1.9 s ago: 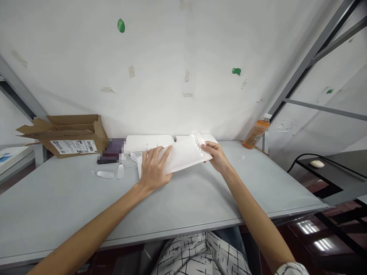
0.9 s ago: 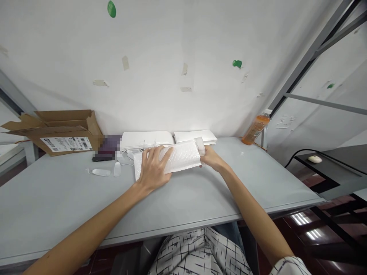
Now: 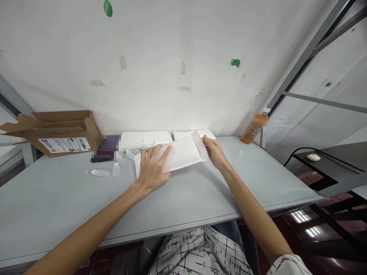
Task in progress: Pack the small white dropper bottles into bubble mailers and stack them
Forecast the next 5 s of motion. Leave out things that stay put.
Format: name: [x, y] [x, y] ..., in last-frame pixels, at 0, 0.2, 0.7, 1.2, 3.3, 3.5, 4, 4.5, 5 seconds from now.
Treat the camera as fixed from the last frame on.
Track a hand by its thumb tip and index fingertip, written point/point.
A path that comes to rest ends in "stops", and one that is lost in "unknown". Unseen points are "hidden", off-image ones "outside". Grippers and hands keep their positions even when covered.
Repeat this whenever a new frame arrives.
white bubble mailer: [170, 156] [171, 156] [181, 151] [227, 128] [193, 132] stops
left hand: [167, 165]/[171, 147] [168, 166]/[171, 147] [181, 170]/[177, 148] [183, 173]/[179, 158] [181, 174]/[179, 168] [181, 174]/[179, 167] [176, 169]/[176, 165] [173, 165]/[171, 166] [175, 168]/[172, 169]
right hand: [201, 137]/[197, 147] [200, 139]/[194, 142] [201, 139]/[201, 142] [243, 125]/[243, 132] [209, 131]/[211, 130] [211, 130]/[213, 130] [207, 133]/[206, 130] [168, 142]/[163, 138] [167, 138]/[164, 140]

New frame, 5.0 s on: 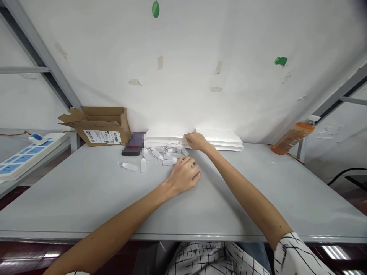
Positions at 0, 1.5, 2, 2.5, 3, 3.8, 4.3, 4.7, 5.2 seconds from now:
white bubble mailer: [169, 137] [209, 184] [187, 185] [184, 183] [186, 179] [188, 179] [188, 179] [188, 179] [185, 179]
small white dropper bottle: hidden hidden [185, 152] [183, 149] [217, 151] [217, 169] [214, 168] hidden hidden
left hand: [200, 171]/[196, 172] [224, 203]/[224, 183] [209, 192]/[205, 177] [210, 193]/[205, 174] [207, 182]/[207, 172] [207, 178]/[208, 168] [206, 179]/[208, 169] stops
right hand: [190, 139]/[187, 141] [221, 174]/[221, 176] [205, 155]/[207, 159] [185, 150]/[186, 151] [214, 154]/[215, 152] [216, 167]/[217, 175] [215, 169]/[215, 170] [215, 180]/[212, 181] [215, 156]/[214, 159]

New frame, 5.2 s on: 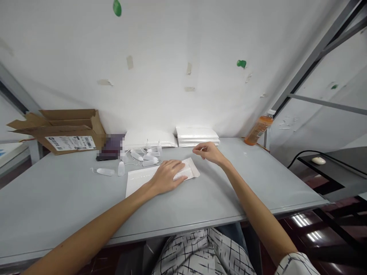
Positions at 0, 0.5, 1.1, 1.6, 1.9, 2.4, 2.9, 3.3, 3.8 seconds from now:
white bubble mailer: [162, 176] [161, 177] [160, 176] [161, 175] [162, 175] [161, 175] [160, 175] [163, 173] [191, 155]
small white dropper bottle: [159, 148] [159, 147] [195, 151] [190, 164] hidden hidden hidden hidden hidden
left hand: [186, 175]/[185, 166] [186, 177]/[185, 168] [185, 175]/[185, 167] [185, 175]/[185, 165] [185, 174]/[184, 165] [185, 175]/[184, 166] [185, 175]/[184, 166] [187, 174]/[185, 160] [187, 178]/[182, 148]
right hand: [192, 151]/[192, 154] [161, 142]/[158, 143] [200, 144]/[202, 148] [194, 164]/[192, 164] [190, 169]/[187, 171] [191, 168]/[188, 171] [191, 161]/[191, 161] [190, 161]/[190, 161] [217, 134]/[216, 136]

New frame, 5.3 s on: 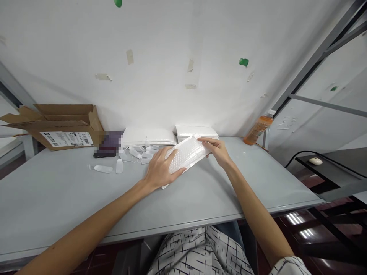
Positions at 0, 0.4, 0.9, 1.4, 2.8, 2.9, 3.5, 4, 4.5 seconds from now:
white bubble mailer: [181, 158] [182, 158] [186, 156] [197, 128] stops
white bubble mailer: [149, 136] [149, 136] [149, 136] [149, 136] [149, 136] [149, 136] [148, 136] [148, 135] [139, 103]
left hand: [184, 167]/[178, 151] [182, 174]/[180, 153] [176, 153]/[183, 156] [176, 153]/[182, 160] [182, 165]/[186, 169] [185, 169]/[184, 171] [166, 149]/[161, 161] [172, 157]/[167, 168] [173, 159]/[168, 169]
right hand: [203, 142]/[198, 140] [207, 140]/[202, 143] [209, 140]/[206, 141] [214, 127]/[215, 126] [198, 125]/[204, 123] [197, 122]/[201, 118] [160, 140]/[158, 139] [163, 139]/[160, 140] [164, 118]/[158, 113]

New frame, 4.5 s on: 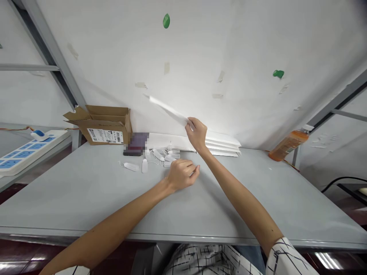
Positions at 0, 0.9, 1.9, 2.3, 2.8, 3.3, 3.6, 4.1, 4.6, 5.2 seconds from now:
white bubble mailer: [169, 109] [228, 178] [213, 179] [210, 180] [210, 181] [210, 177] [210, 176] [209, 178] [204, 180] [194, 181]
small white dropper bottle: hidden [174, 163] [169, 160] [217, 149] [236, 171] [236, 174] hidden hidden hidden hidden
left hand: [198, 166]/[191, 175] [210, 183]/[203, 189] [210, 197]/[210, 181] [209, 194]/[202, 177] [207, 191]/[205, 177] [206, 182]/[207, 178] [207, 183]/[209, 178] [207, 191]/[207, 175] [209, 197]/[213, 175] [210, 195]/[212, 174]

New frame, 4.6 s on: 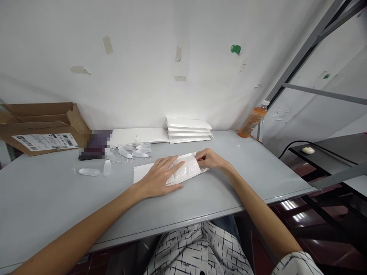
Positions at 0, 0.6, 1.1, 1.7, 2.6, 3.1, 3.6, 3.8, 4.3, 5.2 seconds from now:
white bubble mailer: [171, 170] [163, 173] [161, 174] [162, 175] [153, 171] [153, 172] [152, 171] [152, 171] [152, 171] [144, 175]
small white dropper bottle: [140, 154] [140, 154] [139, 154] [143, 148] [183, 158] hidden hidden hidden hidden hidden
left hand: [181, 184]/[184, 163] [181, 183]/[183, 162] [182, 185]/[182, 164] [183, 186]/[181, 168] [173, 174]/[175, 158] [173, 175]/[175, 158] [174, 177]/[175, 159] [173, 177]/[175, 159] [173, 177]/[175, 158] [170, 169]/[172, 161]
right hand: [194, 165]/[197, 169] [168, 153]/[166, 155] [150, 157]/[152, 158] [159, 151]/[159, 151] [191, 160]/[190, 162] [184, 164]/[180, 165] [182, 165]/[181, 169] [182, 165]/[182, 170] [181, 166]/[181, 169] [177, 165]/[173, 163]

